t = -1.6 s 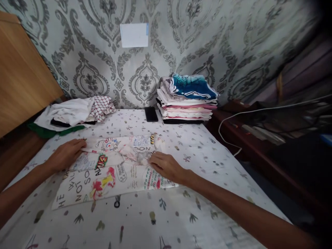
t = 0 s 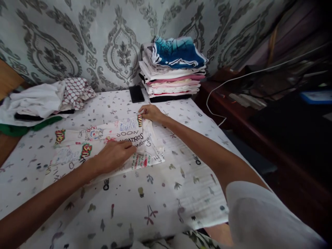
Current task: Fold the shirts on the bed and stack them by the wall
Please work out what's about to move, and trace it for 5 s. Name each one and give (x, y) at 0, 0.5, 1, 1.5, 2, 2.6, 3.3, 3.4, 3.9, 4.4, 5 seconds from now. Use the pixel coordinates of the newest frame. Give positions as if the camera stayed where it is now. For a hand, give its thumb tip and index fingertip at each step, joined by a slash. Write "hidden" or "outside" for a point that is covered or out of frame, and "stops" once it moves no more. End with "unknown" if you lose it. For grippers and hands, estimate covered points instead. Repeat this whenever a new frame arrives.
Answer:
white shirt with colorful doodle print: (105, 149) (106, 149) (115, 153) (109, 153) stops
left hand: (131, 150)/(131, 153) (132, 154)/(134, 156) (110, 148)/(115, 150) (60, 147)/(62, 146) (49, 140)/(50, 143) (88, 137)/(88, 128) (83, 150)/(79, 137) (83, 152)/(79, 139) (74, 155)/(78, 147) (71, 166)/(75, 156) (57, 160)/(64, 157)
right hand: (142, 115)/(139, 113) (143, 113)/(141, 114) (120, 133)/(116, 127) (103, 139)/(103, 141) (105, 137)/(103, 139) (99, 136)/(98, 128) (106, 146)/(104, 136) (109, 148)/(107, 137) (134, 136)/(134, 127) (136, 128)/(141, 127) (140, 127)/(142, 129)

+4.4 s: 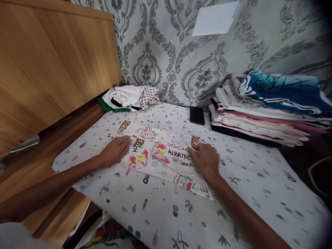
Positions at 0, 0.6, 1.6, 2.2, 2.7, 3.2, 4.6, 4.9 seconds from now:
white shirt with colorful doodle print: (157, 156) (156, 155) (153, 148) (145, 150) (144, 145) (135, 142) (135, 146) (130, 146)
left hand: (128, 147)/(132, 141) (122, 138)/(125, 138) (181, 139)/(181, 133) (163, 125)/(165, 136) (150, 132)/(153, 124) (133, 135)/(138, 127) (137, 140)/(140, 132) (127, 124)/(127, 122)
right hand: (189, 147)/(194, 149) (195, 148)/(196, 151) (196, 152)/(196, 150) (152, 141)/(158, 130) (156, 149)/(153, 136) (132, 159)/(131, 146) (137, 138)/(139, 130) (132, 147)/(131, 139)

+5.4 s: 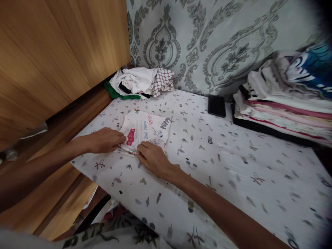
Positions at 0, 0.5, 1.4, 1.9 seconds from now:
white shirt with colorful doodle print: (144, 131) (146, 131) (144, 139) (143, 140)
left hand: (115, 144)/(118, 146) (126, 137)/(128, 138) (171, 123)/(175, 116) (162, 118)/(162, 119)
right hand: (137, 153)/(138, 157) (134, 157)/(133, 154) (152, 168)/(150, 155) (162, 160)/(165, 161)

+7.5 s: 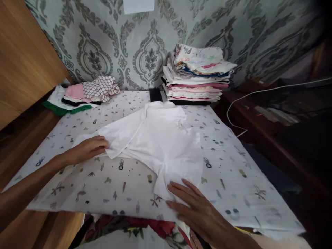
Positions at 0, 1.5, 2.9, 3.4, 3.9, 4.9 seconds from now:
plain white T-shirt: (153, 138) (129, 165) (143, 154) (146, 153) (147, 157) (145, 158)
left hand: (106, 149)/(106, 152) (88, 156)/(87, 155) (146, 102)/(145, 105) (160, 103)/(161, 103) (172, 115)/(176, 116) (192, 124)/(195, 124)
right hand: (181, 214)/(166, 201) (187, 182)/(179, 182) (179, 112)/(176, 107) (187, 131)/(192, 130) (198, 137)/(201, 131) (223, 186)/(224, 194)

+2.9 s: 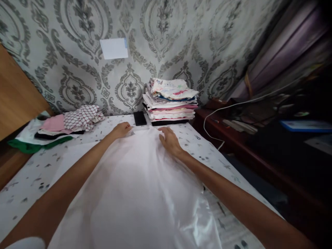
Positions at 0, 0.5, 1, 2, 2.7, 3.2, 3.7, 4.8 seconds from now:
plain white T-shirt: (132, 185) (136, 183) (137, 190) (134, 192) (140, 184) (123, 190) (124, 194) (124, 208)
left hand: (131, 127)/(129, 130) (144, 126)/(145, 126) (157, 138)/(161, 137) (176, 144)/(179, 144) (131, 138)/(133, 136) (88, 147)/(87, 147) (69, 149)/(69, 151) unknown
right hand: (162, 134)/(159, 129) (174, 152)/(178, 150) (184, 158)/(185, 151) (220, 216)/(224, 226) (156, 133)/(152, 129) (146, 127)/(145, 125) (157, 119)/(162, 127) (174, 165)/(173, 167)

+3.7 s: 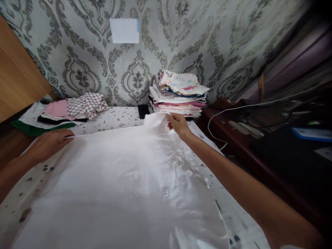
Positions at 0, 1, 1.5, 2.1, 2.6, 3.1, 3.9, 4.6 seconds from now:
plain white T-shirt: (124, 183) (126, 197) (129, 192) (143, 181) (146, 176) (147, 177) (139, 181) (127, 193)
right hand: (163, 113)/(167, 122) (178, 161)/(176, 162) (183, 159)/(176, 152) (183, 145)/(174, 143) (183, 144)/(174, 141) (181, 142)/(174, 141) (188, 137)/(180, 135) (166, 170)/(160, 170)

